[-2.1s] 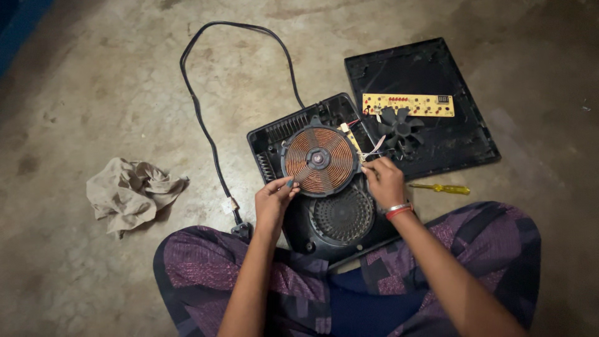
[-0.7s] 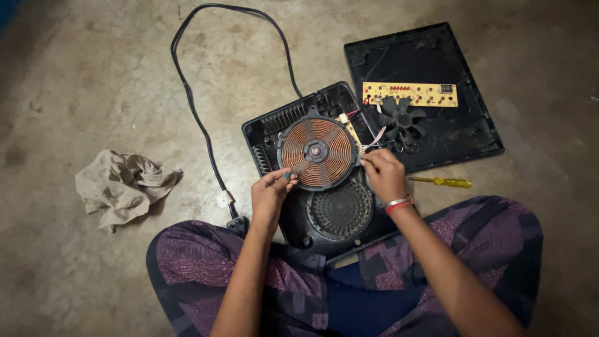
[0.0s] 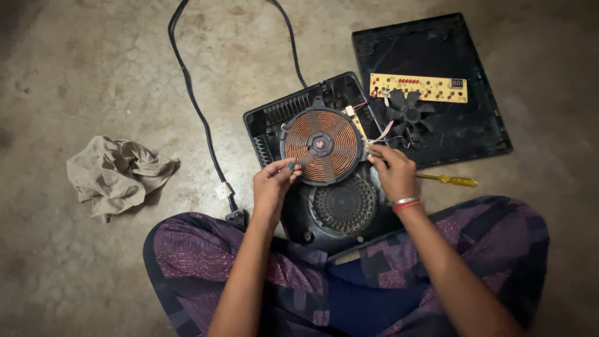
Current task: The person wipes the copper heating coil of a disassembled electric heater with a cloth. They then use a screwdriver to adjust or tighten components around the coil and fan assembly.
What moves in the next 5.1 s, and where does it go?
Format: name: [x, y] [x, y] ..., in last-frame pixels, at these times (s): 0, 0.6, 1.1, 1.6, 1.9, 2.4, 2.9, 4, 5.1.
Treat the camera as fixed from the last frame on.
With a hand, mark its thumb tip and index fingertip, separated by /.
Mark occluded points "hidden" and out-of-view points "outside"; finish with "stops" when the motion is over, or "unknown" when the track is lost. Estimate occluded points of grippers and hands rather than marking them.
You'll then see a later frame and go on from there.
left hand: [290, 167]/[293, 160] [288, 167]/[292, 159] [291, 166]/[294, 161] [267, 153]/[270, 160] [282, 167]/[286, 157] [304, 177]/[310, 173] [255, 158]/[259, 147] [263, 158]/[264, 150] [266, 155]/[268, 147]
right hand: [372, 158]/[373, 145] [373, 159]/[374, 146] [375, 163]/[377, 154] [373, 173]/[374, 164] [338, 175]/[338, 162] [309, 179]/[308, 169] [328, 181]/[328, 175] [327, 174]/[321, 166] [323, 98]/[328, 95]

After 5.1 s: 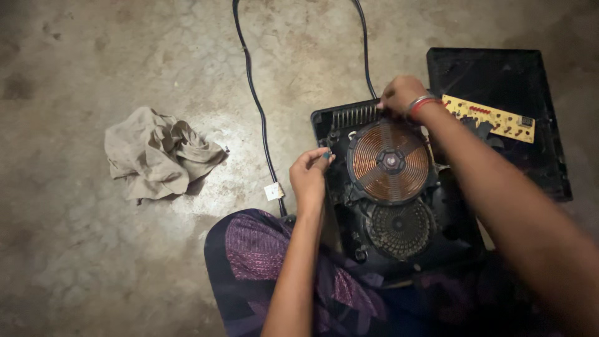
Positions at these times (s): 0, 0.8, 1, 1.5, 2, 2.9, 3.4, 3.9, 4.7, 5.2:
left hand: [325, 158]/[327, 150] [328, 159]/[328, 151] [326, 158]/[328, 150] [324, 154]/[326, 147] [321, 153]/[323, 144] [324, 148]/[326, 143] [325, 149]/[327, 143] [324, 147]/[327, 141] [323, 146]/[325, 140] [314, 150]/[320, 141]
right hand: [380, 106]/[384, 104] [313, 51]/[327, 44] [330, 62]/[323, 61] [420, 142]/[418, 137] [370, 190]/[366, 183] [360, 192]/[355, 182] [357, 191]/[355, 181] [353, 191]/[347, 174] [356, 191]/[353, 161] [393, 200]/[397, 172]

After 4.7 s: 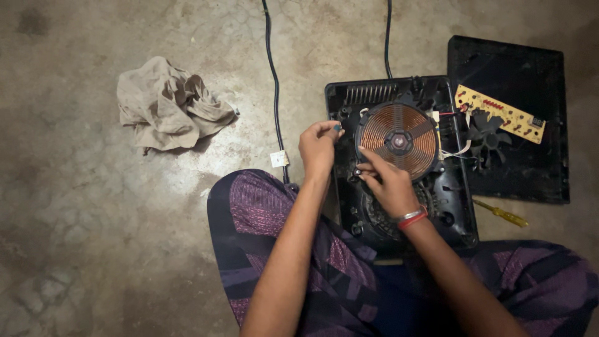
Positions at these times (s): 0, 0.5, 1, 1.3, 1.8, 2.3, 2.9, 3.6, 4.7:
left hand: [334, 129]/[337, 123] [324, 132]/[332, 124] [342, 158]/[345, 149] [369, 165]/[374, 162] [406, 121]/[412, 115] [377, 83]/[385, 74] [376, 78]/[383, 74] [375, 78]/[379, 78] [382, 79]/[384, 77]
right hand: [363, 176]/[364, 146] [399, 189]/[407, 161] [490, 182]/[491, 172] [474, 176]/[470, 168] [474, 170]/[467, 163] stops

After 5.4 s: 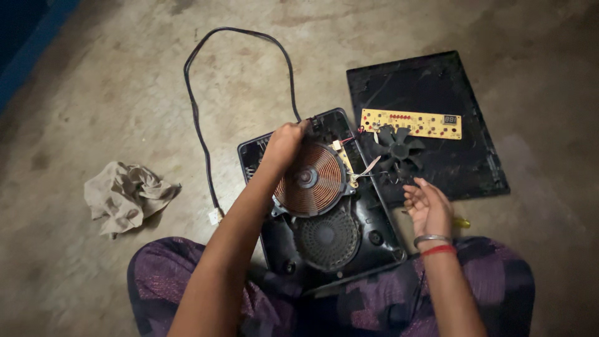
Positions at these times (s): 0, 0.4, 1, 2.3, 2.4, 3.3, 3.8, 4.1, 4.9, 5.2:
yellow-handled screwdriver: [458, 221] [458, 221] [458, 221] [421, 194] [408, 193] [361, 177] [354, 174] [353, 173] [330, 171] [328, 172]
left hand: [298, 134]/[307, 122] [295, 139]/[300, 128] [278, 188]/[275, 168] [312, 214]/[306, 192] [328, 223]/[323, 196] [360, 231]/[351, 197] [360, 230]/[352, 196] [361, 231]/[349, 194] [362, 230]/[341, 190] [361, 230]/[341, 190]
right hand: [424, 184]/[418, 181] [430, 183]/[425, 181] [463, 191]/[459, 181] [461, 184]/[460, 182] [445, 185]/[446, 183] [409, 184]/[410, 183] [401, 184]/[402, 181] [402, 184]/[402, 181] [381, 181]/[385, 172] [379, 182]/[383, 174]

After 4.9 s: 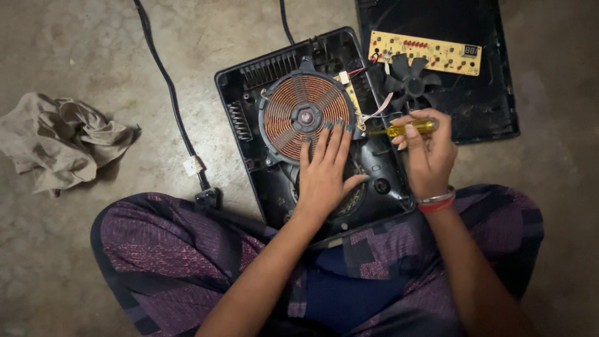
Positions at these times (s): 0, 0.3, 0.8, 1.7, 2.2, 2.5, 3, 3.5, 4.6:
yellow-handled screwdriver: [403, 129] [400, 130] [405, 127] [405, 124] [405, 124] [409, 123] [420, 115] [416, 109] [404, 147]
left hand: [366, 178]/[345, 130] [365, 179]/[345, 130] [365, 177]/[344, 130] [347, 164]/[337, 128] [347, 154]/[338, 122] [359, 139]/[354, 115] [338, 128]/[342, 119] [338, 129]/[343, 122] [337, 118]/[338, 115]
right hand: [410, 125]/[415, 112] [407, 126]/[412, 114] [413, 124]/[417, 112] [414, 119]/[420, 108] [414, 118]/[419, 107] [421, 116]/[424, 106] [438, 107]/[437, 100] [434, 100]/[430, 97] [416, 130]/[422, 126]

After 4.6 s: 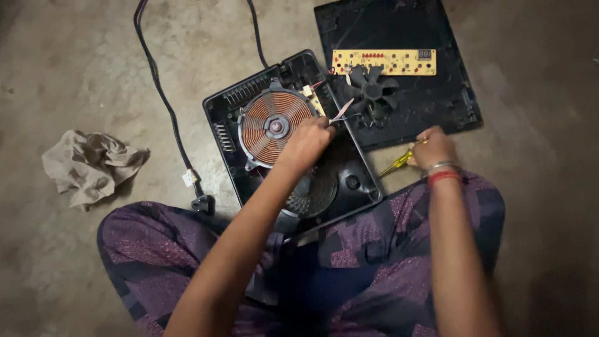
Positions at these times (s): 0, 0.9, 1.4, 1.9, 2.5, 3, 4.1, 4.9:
left hand: [325, 137]/[327, 135] [323, 135]/[325, 135] [320, 132]/[331, 124] [323, 134]/[326, 132] [325, 133]/[330, 130] [329, 132]/[333, 128] [269, 167]/[255, 129] [276, 152]/[255, 120]
right hand: [412, 145]/[418, 141] [401, 139]/[418, 127] [400, 138]/[416, 126] [399, 135]/[413, 125] [402, 134]/[414, 124] [402, 134]/[415, 124] [355, 146]/[364, 143] [359, 152]/[359, 148]

